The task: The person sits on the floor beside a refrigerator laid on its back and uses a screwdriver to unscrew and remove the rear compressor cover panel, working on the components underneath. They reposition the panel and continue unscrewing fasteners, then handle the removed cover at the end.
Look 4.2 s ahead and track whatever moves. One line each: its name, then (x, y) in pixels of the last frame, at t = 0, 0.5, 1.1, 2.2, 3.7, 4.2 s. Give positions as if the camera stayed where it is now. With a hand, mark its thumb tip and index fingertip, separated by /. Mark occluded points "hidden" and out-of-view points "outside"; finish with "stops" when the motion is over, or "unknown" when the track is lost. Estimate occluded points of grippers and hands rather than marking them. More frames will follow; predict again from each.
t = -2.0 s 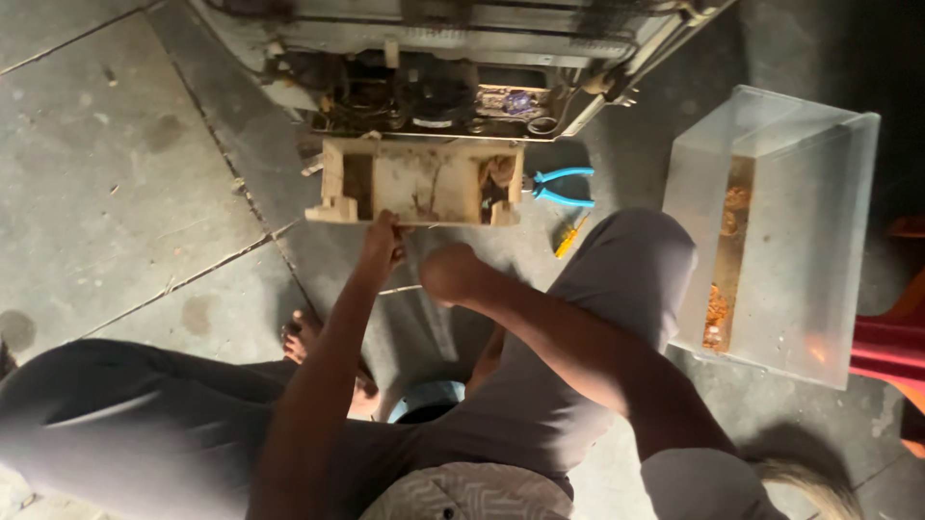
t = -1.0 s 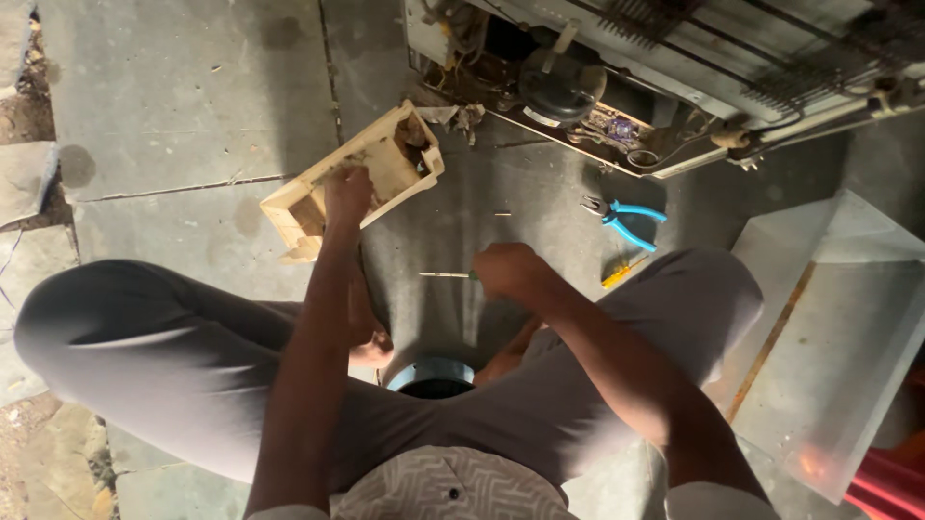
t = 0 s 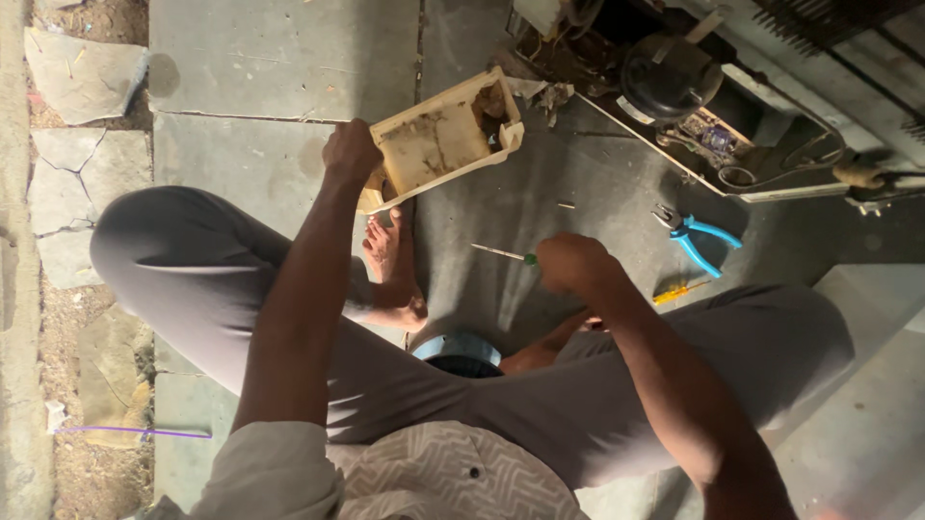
cream plastic drip tray: (434, 142) (419, 139) (339, 126) (280, 127) stops
green-handled screwdriver: (525, 259) (525, 257) (509, 258) (519, 237) (648, 146) (639, 142)
left hand: (376, 146)/(369, 135) (435, 177)/(445, 161) (391, 122)/(386, 122) (429, 167)/(417, 164) (675, 37)/(688, 33) (676, 41)/(683, 38)
right hand: (559, 277)/(555, 273) (554, 275)/(552, 273) (535, 274)/(531, 270) (542, 255)/(542, 255) (652, 162)/(618, 170) (645, 154)/(606, 161)

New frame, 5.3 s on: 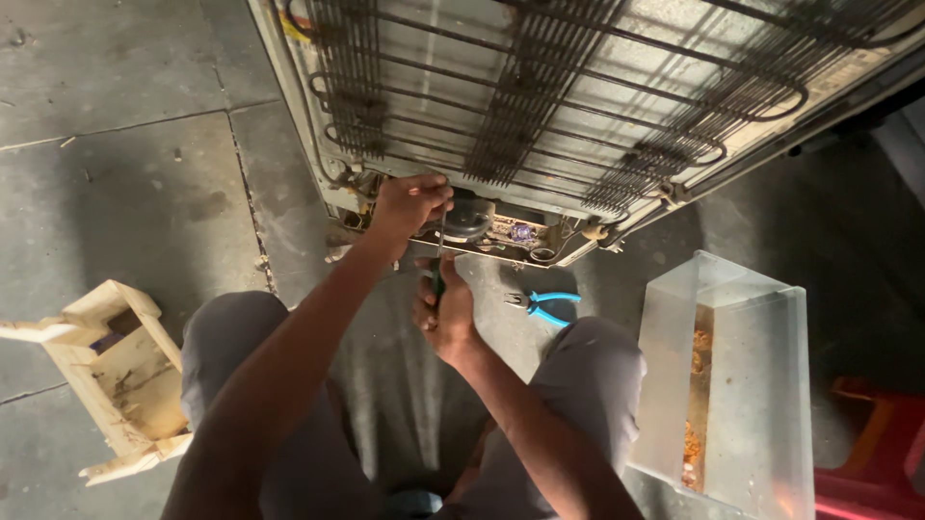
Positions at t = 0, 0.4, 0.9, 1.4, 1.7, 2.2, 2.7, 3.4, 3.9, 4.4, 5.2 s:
left hand: (446, 190)/(450, 182) (446, 192)/(449, 184) (448, 200)/(451, 196) (443, 195)/(447, 188) (442, 193)/(446, 187) (441, 196)/(445, 183) (442, 194)/(445, 182) (444, 194)/(444, 181) (438, 199)/(446, 199) (439, 208)/(449, 205) (447, 207)/(452, 208)
right hand: (451, 254)/(420, 267) (459, 246)/(433, 247) (427, 260)/(418, 265) (418, 260)/(412, 262) (418, 266)/(413, 260) (421, 258)/(416, 258) (417, 263)/(416, 259) (416, 270)/(417, 269) (425, 258)/(414, 254) (440, 259)/(429, 263) (435, 262)/(439, 276)

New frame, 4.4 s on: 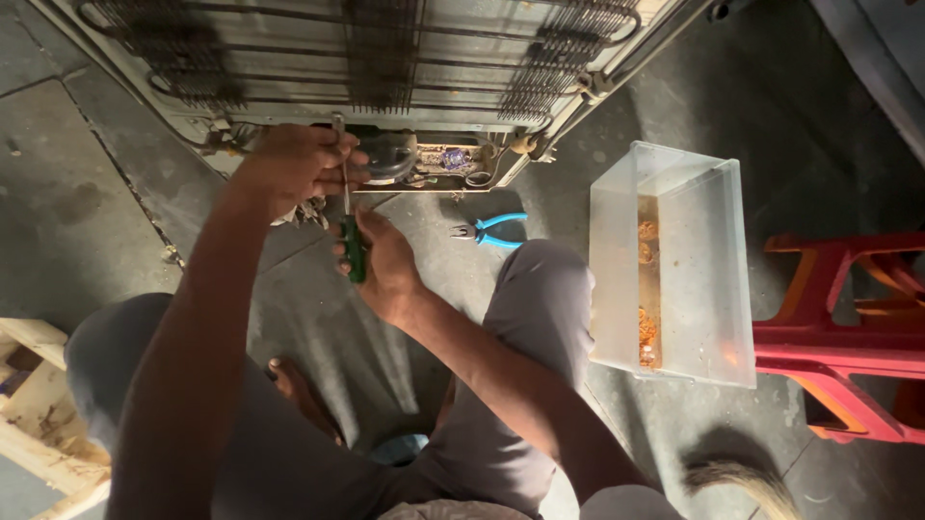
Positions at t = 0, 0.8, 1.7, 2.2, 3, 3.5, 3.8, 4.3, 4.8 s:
green-handled screwdriver: (348, 222) (362, 211) (368, 211) (363, 209) (365, 214) (370, 211) (381, 213) (376, 202) (376, 213)
left hand: (345, 153)/(357, 146) (356, 149)/(363, 148) (342, 131)/(348, 125) (343, 127)/(349, 124) (348, 133)/(351, 121) (353, 128)/(354, 117) (355, 128)/(359, 116) (348, 128)/(354, 115) (347, 131)/(353, 118)
right hand: (361, 210)/(351, 218) (356, 215)/(367, 228) (383, 209)/(364, 224) (373, 209)/(367, 217) (370, 211)/(358, 218) (376, 204)/(362, 203) (374, 209)/(372, 209) (384, 195)/(376, 211) (379, 200)/(375, 212)

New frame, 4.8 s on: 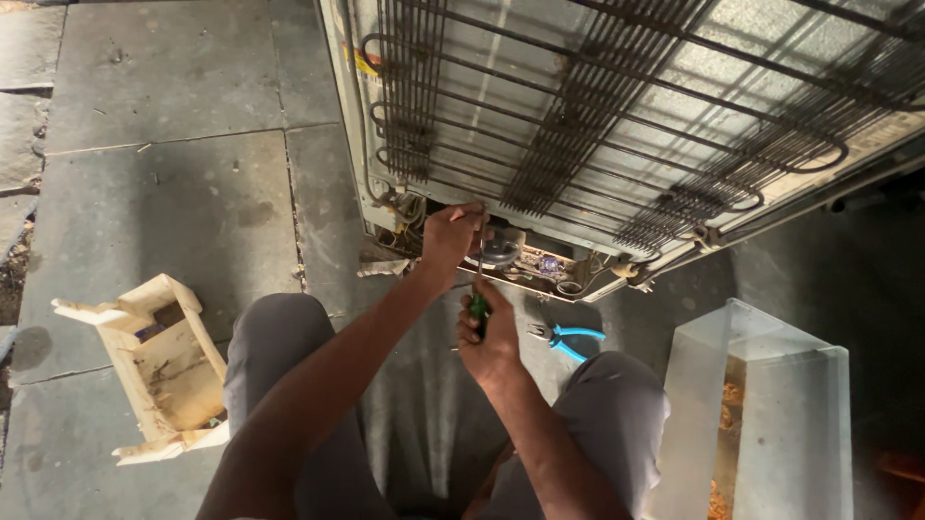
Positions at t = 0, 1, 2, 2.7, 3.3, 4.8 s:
green-handled screwdriver: (478, 289) (464, 281) (467, 280) (433, 277) (431, 256) (436, 256)
left hand: (477, 218)/(483, 210) (477, 215)/(482, 208) (414, 219)/(408, 195) (397, 186)/(396, 196) (394, 183)/(402, 195) (385, 204)/(394, 203)
right hand: (485, 278)/(478, 287) (474, 277)/(458, 283) (470, 278)/(460, 274) (437, 276)/(423, 275) (438, 252)/(423, 249) (442, 252)/(427, 247)

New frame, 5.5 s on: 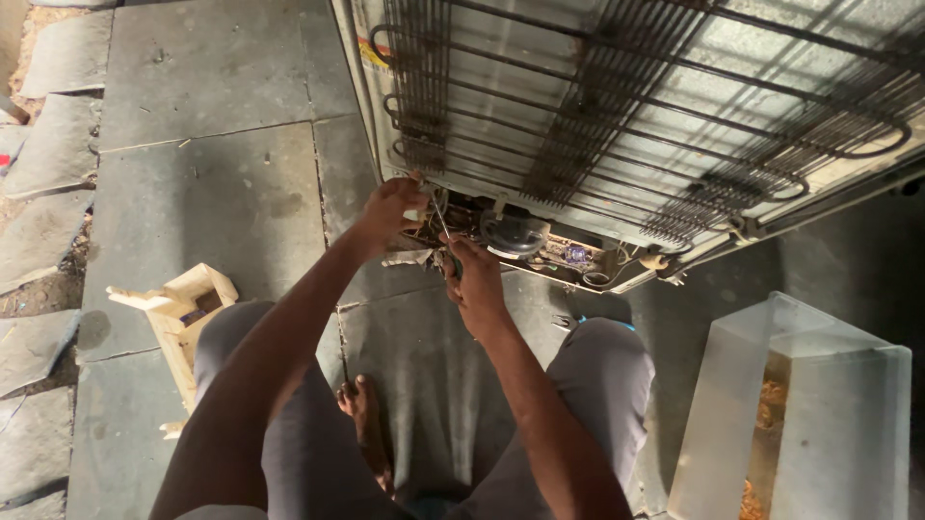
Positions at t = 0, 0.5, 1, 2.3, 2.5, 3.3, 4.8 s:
green-handled screwdriver: (449, 243) (453, 244) (452, 244) (463, 259) (463, 261) (483, 274) hidden
left hand: (414, 182)/(422, 181) (415, 176)/(420, 186) (415, 176)/(422, 180) (401, 180)/(403, 202) (401, 181)/(405, 206) (394, 174)/(381, 184) (496, 302)/(499, 276)
right hand: (455, 243)/(440, 239) (458, 244)/(442, 239) (457, 241)/(441, 237) (460, 261)/(460, 261) (460, 265)/(460, 265) (480, 277)/(483, 275) (457, 309)/(461, 289)

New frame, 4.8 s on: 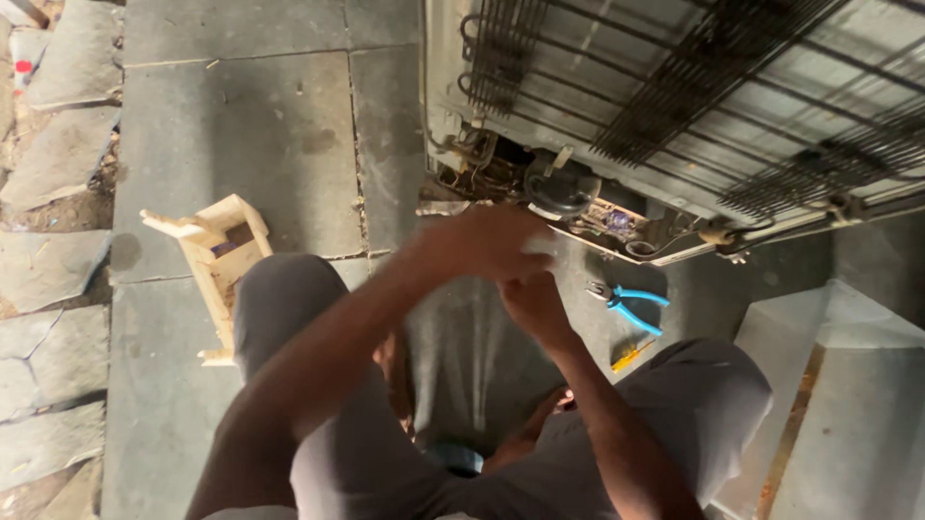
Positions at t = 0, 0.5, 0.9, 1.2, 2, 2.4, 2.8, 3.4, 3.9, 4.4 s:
green-handled screwdriver: hidden (425, 249) (407, 231) (388, 213) (406, 200) (418, 192) (425, 189) (426, 186) (428, 186) (432, 177)
left hand: (544, 263)/(547, 236) (420, 238)/(406, 194) (398, 237)/(390, 214) (408, 243)/(386, 213) (413, 226)/(395, 218) (423, 219)/(415, 196) (429, 212)/(418, 199) (434, 206)/(422, 198) (433, 208)/(422, 201) (425, 188)/(423, 196)
right hand: (497, 267)/(501, 246) (434, 221)/(427, 226) (375, 214)/(363, 228) (393, 200)/(394, 201) (419, 157)/(416, 148) (428, 150)/(425, 149) (429, 158)/(422, 155) (427, 159)/(418, 158) stops

